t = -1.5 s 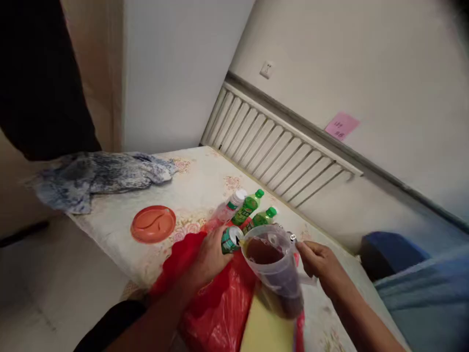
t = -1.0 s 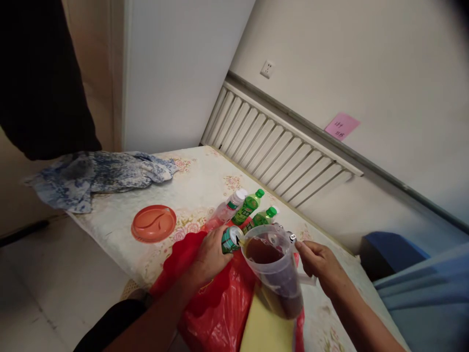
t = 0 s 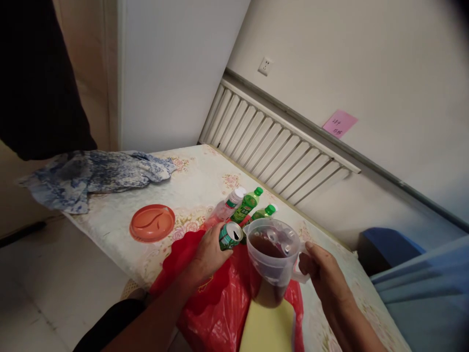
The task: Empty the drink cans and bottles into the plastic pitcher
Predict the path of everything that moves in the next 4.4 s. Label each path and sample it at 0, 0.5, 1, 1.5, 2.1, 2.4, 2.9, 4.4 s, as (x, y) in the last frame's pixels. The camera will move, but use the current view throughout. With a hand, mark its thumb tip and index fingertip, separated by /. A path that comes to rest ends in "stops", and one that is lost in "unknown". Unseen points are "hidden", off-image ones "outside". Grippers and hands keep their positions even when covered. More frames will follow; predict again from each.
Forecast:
clear plastic pitcher: (271, 260) (265, 249) (266, 251) stops
green drink can: (229, 237) (228, 235) (229, 238) (239, 285) outside outside (340, 308) (314, 275)
left hand: (227, 249)/(228, 226) (226, 246)/(228, 223) (228, 250)/(227, 226) (237, 304)/(234, 266) outside/(319, 349) outside/(310, 333) (276, 327)/(274, 324) (274, 328)/(274, 319)
right hand: (306, 242)/(314, 267) (303, 245)/(301, 266) unknown

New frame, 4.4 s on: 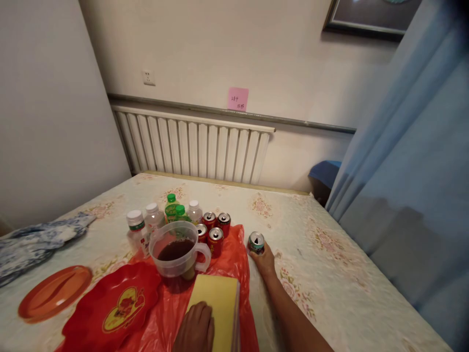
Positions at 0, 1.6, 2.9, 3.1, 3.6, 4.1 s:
red drink can: (215, 242) hidden (226, 347) outside (208, 347) (128, 278)
left hand: (209, 319)/(212, 310) (205, 321)/(211, 317) outside/(220, 325) outside/(219, 331) outside/(197, 326) (126, 292)/(116, 271)

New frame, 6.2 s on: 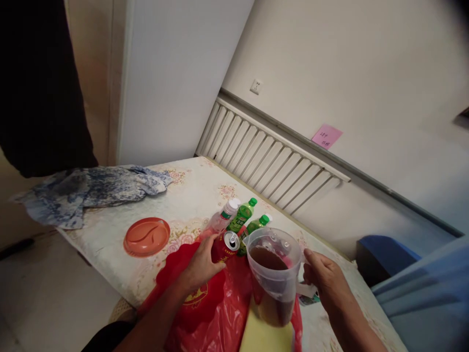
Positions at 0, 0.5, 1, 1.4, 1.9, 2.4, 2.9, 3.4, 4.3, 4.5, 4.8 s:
right hand: (302, 248)/(309, 274) (298, 245)/(310, 268) (295, 243)/(309, 264) (291, 241)/(306, 262) (290, 240)/(305, 260) stops

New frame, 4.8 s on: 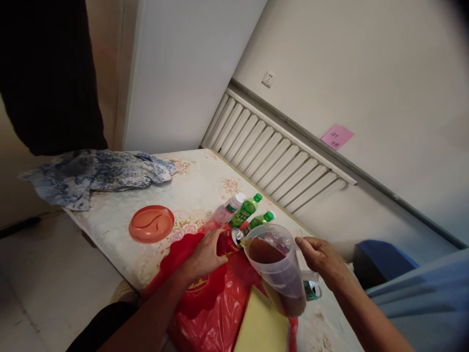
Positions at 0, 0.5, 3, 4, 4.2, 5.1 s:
clear plastic pitcher: (277, 268) (276, 269) (268, 255) stops
red drink can: (230, 242) (230, 242) (263, 304) outside outside (344, 311)
left hand: (223, 256)/(228, 231) (223, 256)/(228, 231) (256, 324)/(249, 275) outside outside/(306, 338) (275, 328)/(269, 325)

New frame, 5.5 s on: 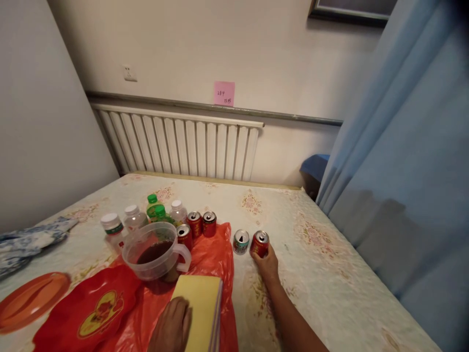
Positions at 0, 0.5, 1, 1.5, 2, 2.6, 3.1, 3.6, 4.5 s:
red drink can: (184, 237) (184, 237) (184, 237) (184, 237) (184, 237) (184, 237) (184, 237) (192, 253) (214, 297)
left hand: (190, 310)/(190, 307) (190, 310)/(190, 310) (191, 309)/(191, 310) (190, 310)/(190, 310) (190, 310)/(190, 308) (189, 310)/(190, 312) (186, 311)/(189, 315) (185, 312)/(190, 314) (189, 318)/(191, 297)
right hand: (255, 251)/(262, 241) (254, 252)/(260, 242) (254, 251)/(261, 239) (254, 252)/(261, 241) (253, 252)/(261, 241) (258, 256)/(267, 245) (211, 259)/(208, 245) unknown

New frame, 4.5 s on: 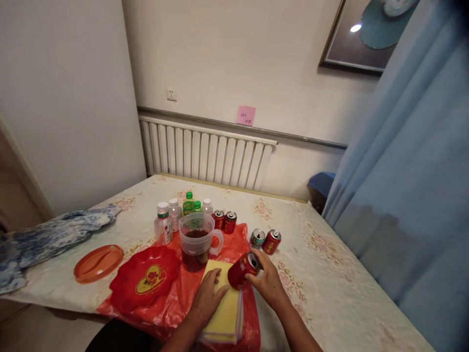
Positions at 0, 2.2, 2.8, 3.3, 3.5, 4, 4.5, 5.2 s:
red drink can: (243, 270) (168, 241) (167, 242) (167, 242) (169, 242) (169, 242) (171, 244) (174, 244)
left hand: (223, 286)/(222, 272) (166, 248)/(160, 231) (161, 251)/(159, 231) (160, 252)/(157, 232) (161, 253)/(159, 233) (160, 254)/(160, 233) (162, 255)/(161, 234) (164, 257)/(165, 234)
right hand: (251, 273)/(249, 249) (222, 238)/(224, 237) (206, 228)/(211, 240) unknown

